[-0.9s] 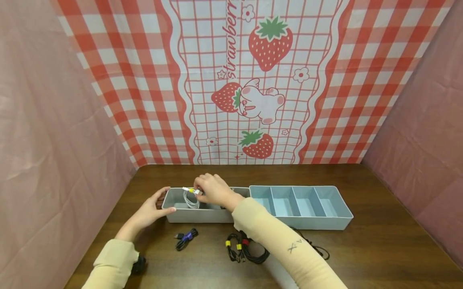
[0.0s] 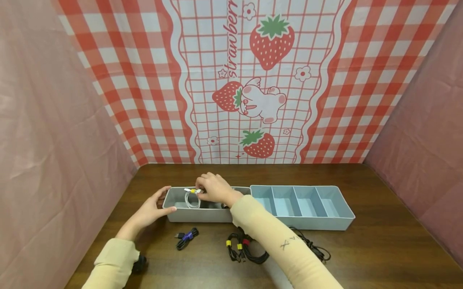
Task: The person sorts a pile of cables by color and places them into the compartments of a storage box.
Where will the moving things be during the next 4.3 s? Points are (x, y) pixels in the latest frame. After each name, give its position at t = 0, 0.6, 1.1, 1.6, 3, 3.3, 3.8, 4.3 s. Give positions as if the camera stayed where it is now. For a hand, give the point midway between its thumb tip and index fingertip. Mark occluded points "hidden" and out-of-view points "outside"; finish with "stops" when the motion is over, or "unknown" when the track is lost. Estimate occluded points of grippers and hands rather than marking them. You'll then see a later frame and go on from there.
right hand: (204, 191) (202, 192) (204, 191) (205, 189) (244, 185) (255, 186) (277, 188) (304, 192)

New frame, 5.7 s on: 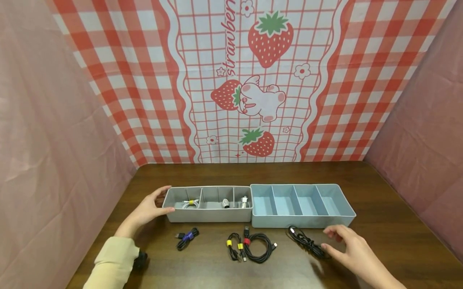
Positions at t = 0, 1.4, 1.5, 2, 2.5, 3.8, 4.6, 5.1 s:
thin black bundled cable: (307, 243) (308, 244) (308, 244) (308, 244) (304, 242) (304, 232) (307, 217) (299, 206)
right hand: (325, 239) (320, 252) (320, 252) (321, 248) (319, 243) (317, 228) (320, 213) (313, 203)

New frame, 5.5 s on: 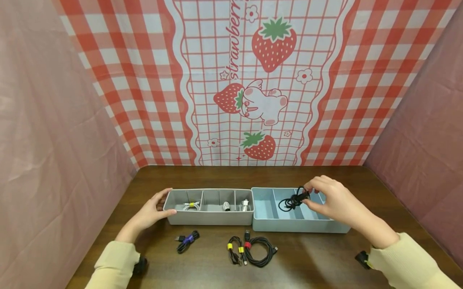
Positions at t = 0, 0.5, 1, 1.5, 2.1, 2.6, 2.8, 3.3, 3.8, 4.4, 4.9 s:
thin black bundled cable: (294, 200) (285, 194) (275, 192) (269, 196) stops
right hand: (304, 196) (297, 191) (287, 188) (279, 192) (274, 195) (273, 194) (275, 194) (275, 194) (277, 192) (281, 189) (284, 189)

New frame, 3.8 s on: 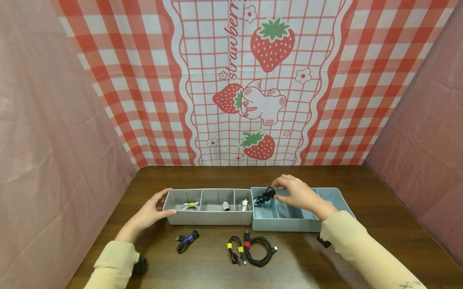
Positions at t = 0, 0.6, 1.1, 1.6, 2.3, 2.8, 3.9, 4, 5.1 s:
right hand: (277, 192) (280, 189) (283, 188) (285, 193) (277, 210) (272, 223) (274, 242) (274, 243) (265, 248)

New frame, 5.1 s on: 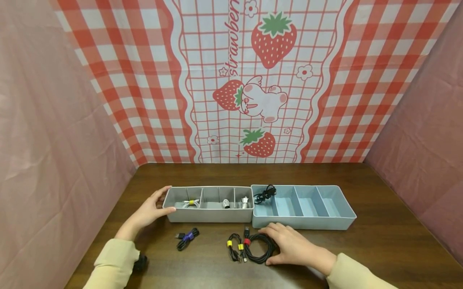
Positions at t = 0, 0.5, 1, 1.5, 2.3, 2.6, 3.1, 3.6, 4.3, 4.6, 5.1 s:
black coiled cable with red tie: (259, 248) (259, 249) (261, 250) (262, 250) (266, 244) (269, 240) (270, 235) (276, 222) (288, 208) (292, 201) (297, 195)
right hand: (265, 246) (264, 248) (266, 250) (268, 249) (271, 242) (274, 239) (276, 234) (281, 222) (294, 207) (298, 201) (302, 195)

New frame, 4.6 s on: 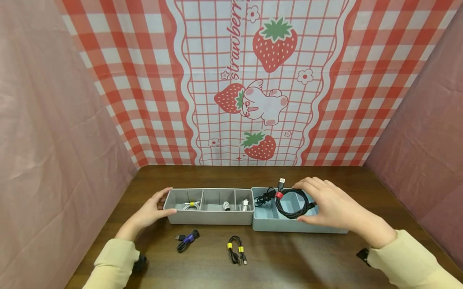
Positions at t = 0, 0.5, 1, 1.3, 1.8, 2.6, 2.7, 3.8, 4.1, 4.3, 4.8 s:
black coiled cable with red tie: (292, 203) (297, 197) (300, 194) (302, 195) (303, 198) (300, 200) (300, 200) (295, 203) stops
right hand: (298, 203) (303, 197) (306, 196) (307, 195) (308, 198) (305, 201) (305, 201) (300, 202) stops

